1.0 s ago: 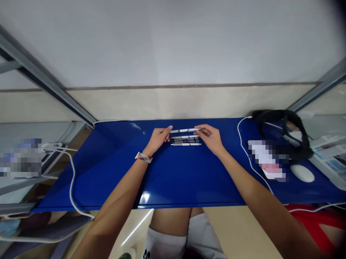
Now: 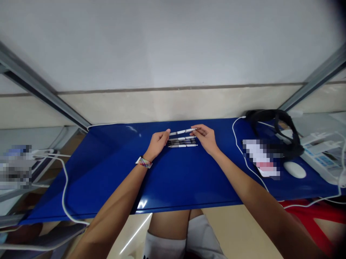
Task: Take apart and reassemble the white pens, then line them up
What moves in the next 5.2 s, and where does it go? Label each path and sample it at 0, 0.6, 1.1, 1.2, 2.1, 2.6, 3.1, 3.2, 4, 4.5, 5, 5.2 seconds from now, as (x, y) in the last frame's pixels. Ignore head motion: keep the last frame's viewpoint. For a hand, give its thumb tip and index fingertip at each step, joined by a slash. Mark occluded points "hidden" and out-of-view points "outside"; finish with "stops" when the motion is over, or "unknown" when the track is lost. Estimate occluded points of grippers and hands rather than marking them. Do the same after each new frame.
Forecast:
left hand: (171, 129)/(166, 143) (172, 130)/(170, 129) (175, 133)/(173, 123) (172, 130)/(174, 125) (175, 134)/(174, 132) (169, 127)/(173, 131) (172, 130)/(169, 129) (172, 131)/(169, 129) (174, 132)/(171, 129) (176, 134)/(175, 131) stops
right hand: (192, 130)/(192, 129) (193, 129)/(193, 128) (194, 129)/(193, 127) (194, 129)/(193, 127) (194, 130)/(193, 128) (193, 130)/(192, 128) (192, 132)/(191, 130) (192, 132)/(191, 130) (201, 125)/(189, 124) (199, 127)/(192, 128) stops

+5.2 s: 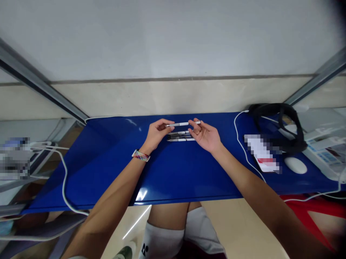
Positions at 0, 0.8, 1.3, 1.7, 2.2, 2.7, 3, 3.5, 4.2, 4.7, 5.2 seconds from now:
right hand: (199, 121)/(195, 120) (201, 121)/(196, 117) (200, 122)/(195, 118) (201, 121)/(198, 117) (201, 122)/(198, 116) (201, 122)/(198, 116) (201, 122)/(198, 117) (201, 122)/(200, 117) (201, 122)/(199, 117) (202, 119)/(197, 118) (193, 127)/(190, 125)

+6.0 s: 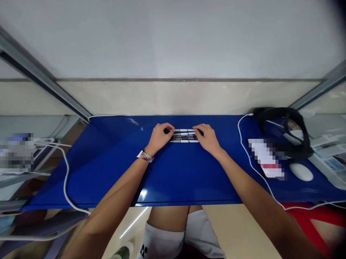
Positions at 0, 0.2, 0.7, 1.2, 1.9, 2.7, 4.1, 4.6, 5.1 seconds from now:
white pen with grey grip: (185, 142) (185, 142) (185, 142) (185, 142) (185, 142) (183, 142) (188, 131) (186, 128) (187, 126)
left hand: (174, 131)/(176, 131) (173, 131)/(176, 132) (173, 131)/(176, 130) (174, 123)/(176, 124) (172, 124)/(176, 127) (169, 124)/(173, 127) (181, 129)/(183, 129) (175, 123)/(175, 129) (174, 122)/(175, 132)
right hand: (196, 130)/(191, 129) (196, 130)/(191, 130) (196, 130)/(191, 131) (195, 126)/(192, 124) (193, 128)/(189, 129) (186, 142)/(184, 144) (192, 130)/(192, 130) (192, 129)/(192, 126) (196, 126)/(196, 123)

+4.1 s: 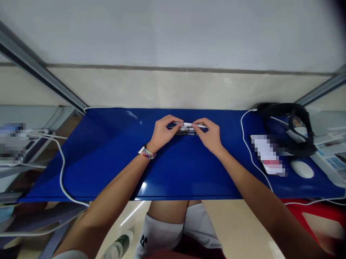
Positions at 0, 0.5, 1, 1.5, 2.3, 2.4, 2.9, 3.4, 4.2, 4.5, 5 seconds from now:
white pen with grey grip: (190, 125) (187, 122) (188, 120) (188, 120) (189, 118) (190, 117) (196, 115) (196, 115) (196, 115) (196, 115) (189, 120)
left hand: (182, 124)/(184, 123) (176, 117)/(176, 123) (175, 115)/(176, 127) (175, 117)/(176, 122) (176, 119)/(173, 117) (175, 119)/(173, 116) (173, 117)/(171, 116) (172, 118)/(170, 115) (172, 117)/(169, 114) (172, 117)/(170, 115) (177, 119)/(173, 125)
right hand: (193, 124)/(193, 125) (194, 124)/(193, 121) (198, 120)/(198, 117) (198, 120)/(199, 117) (205, 117)/(203, 116) (206, 117)/(204, 115) (213, 115)/(211, 112) (214, 115)/(212, 113) (214, 115)/(212, 113) (214, 115)/(212, 113) (201, 120)/(200, 118)

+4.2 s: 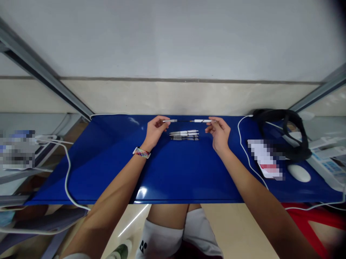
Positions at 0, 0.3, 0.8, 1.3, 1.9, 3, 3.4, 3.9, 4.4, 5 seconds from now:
white pen with grey grip: (195, 121) (195, 121) (188, 126) (186, 127) (184, 125) (185, 126) (185, 126) (188, 125) stops
left hand: (171, 123)/(169, 120) (172, 123)/(170, 121) (176, 125)/(173, 130) (175, 123)/(171, 133) (174, 126)/(172, 122) (176, 127)/(177, 124) (177, 127)/(178, 125) (180, 128)/(179, 124) (180, 129)/(179, 125) (178, 127)/(177, 124)
right hand: (211, 121)/(209, 119) (211, 121)/(209, 119) (199, 126)/(198, 124) (195, 128)/(195, 125) (196, 127)/(195, 125) (196, 127)/(196, 125) (197, 126)/(197, 125) (204, 122)/(198, 122) (206, 121)/(196, 121) (202, 123)/(195, 120)

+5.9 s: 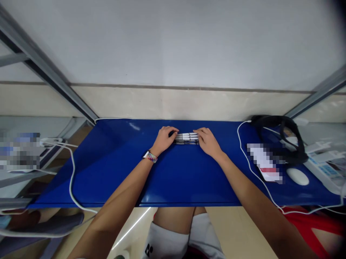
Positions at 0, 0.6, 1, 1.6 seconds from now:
left hand: (177, 133)/(180, 132) (179, 128)/(180, 129) (178, 131)/(181, 134) (163, 131)/(166, 127)
right hand: (200, 135)/(192, 130) (198, 136)/(192, 131) (197, 137)/(191, 134) (208, 133)/(202, 129)

